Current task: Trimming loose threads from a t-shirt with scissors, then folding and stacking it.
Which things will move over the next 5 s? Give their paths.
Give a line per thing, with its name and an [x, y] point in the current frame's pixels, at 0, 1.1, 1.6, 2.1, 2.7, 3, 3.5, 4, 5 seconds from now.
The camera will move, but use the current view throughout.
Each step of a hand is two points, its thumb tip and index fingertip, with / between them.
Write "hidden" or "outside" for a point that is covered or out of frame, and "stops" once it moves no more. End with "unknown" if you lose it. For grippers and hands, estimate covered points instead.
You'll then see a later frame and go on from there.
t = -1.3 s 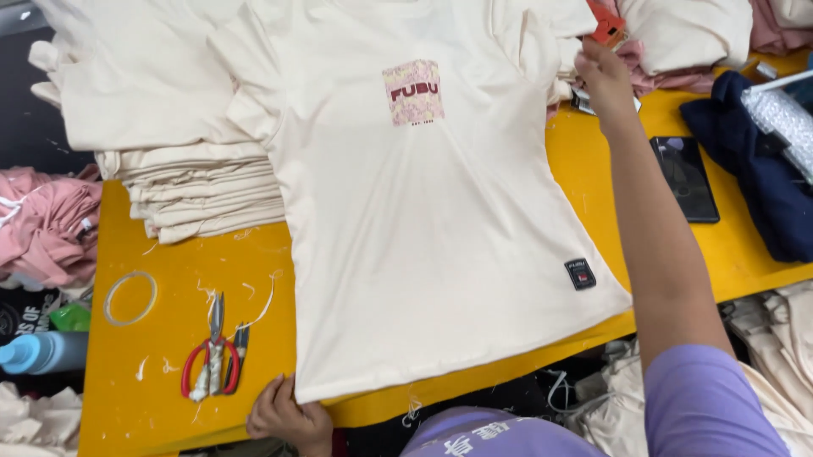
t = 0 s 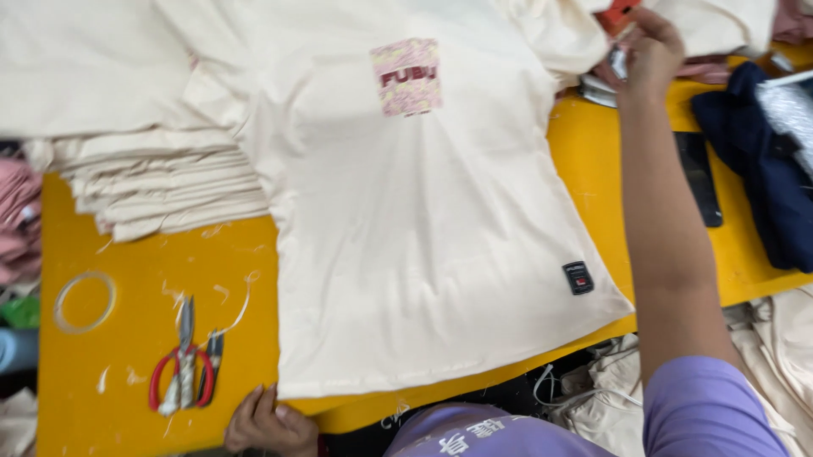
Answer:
cream FUBU t-shirt: [419, 190] [408, 190] [416, 212] [423, 232] [421, 201] [427, 206] [431, 191] [437, 207] [421, 216]
left hand: [277, 410]/[271, 388] [71, 312]/[83, 291] unknown
right hand: [626, 49]/[634, 12] [708, 204]/[712, 197] unknown

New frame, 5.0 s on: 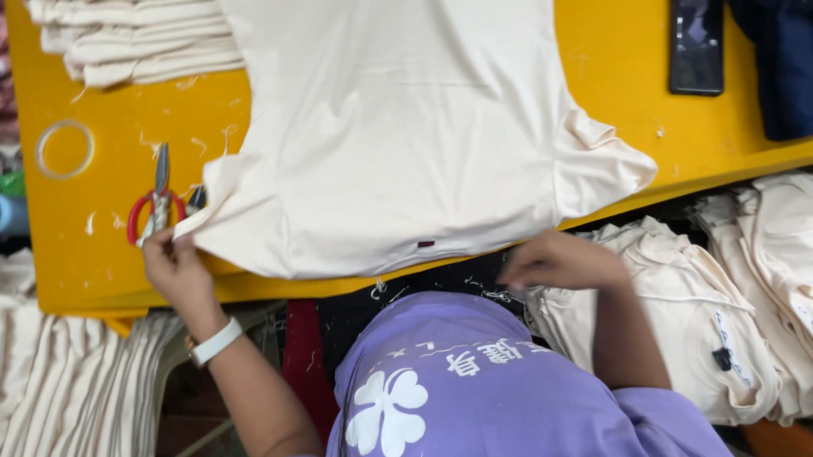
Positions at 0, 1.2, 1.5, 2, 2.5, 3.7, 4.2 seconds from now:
cream FUBU t-shirt: [406, 95] outside [127, 293] outside hidden hidden hidden
left hand: [180, 236]/[174, 232] outside outside outside outside [565, 291]/[554, 281] [643, 210]/[649, 204]
right hand: [511, 286]/[504, 287] [444, 2]/outside [299, 161]/[293, 157] [144, 332]/[118, 345] outside [685, 316]/[685, 308] [599, 309]/[606, 307]

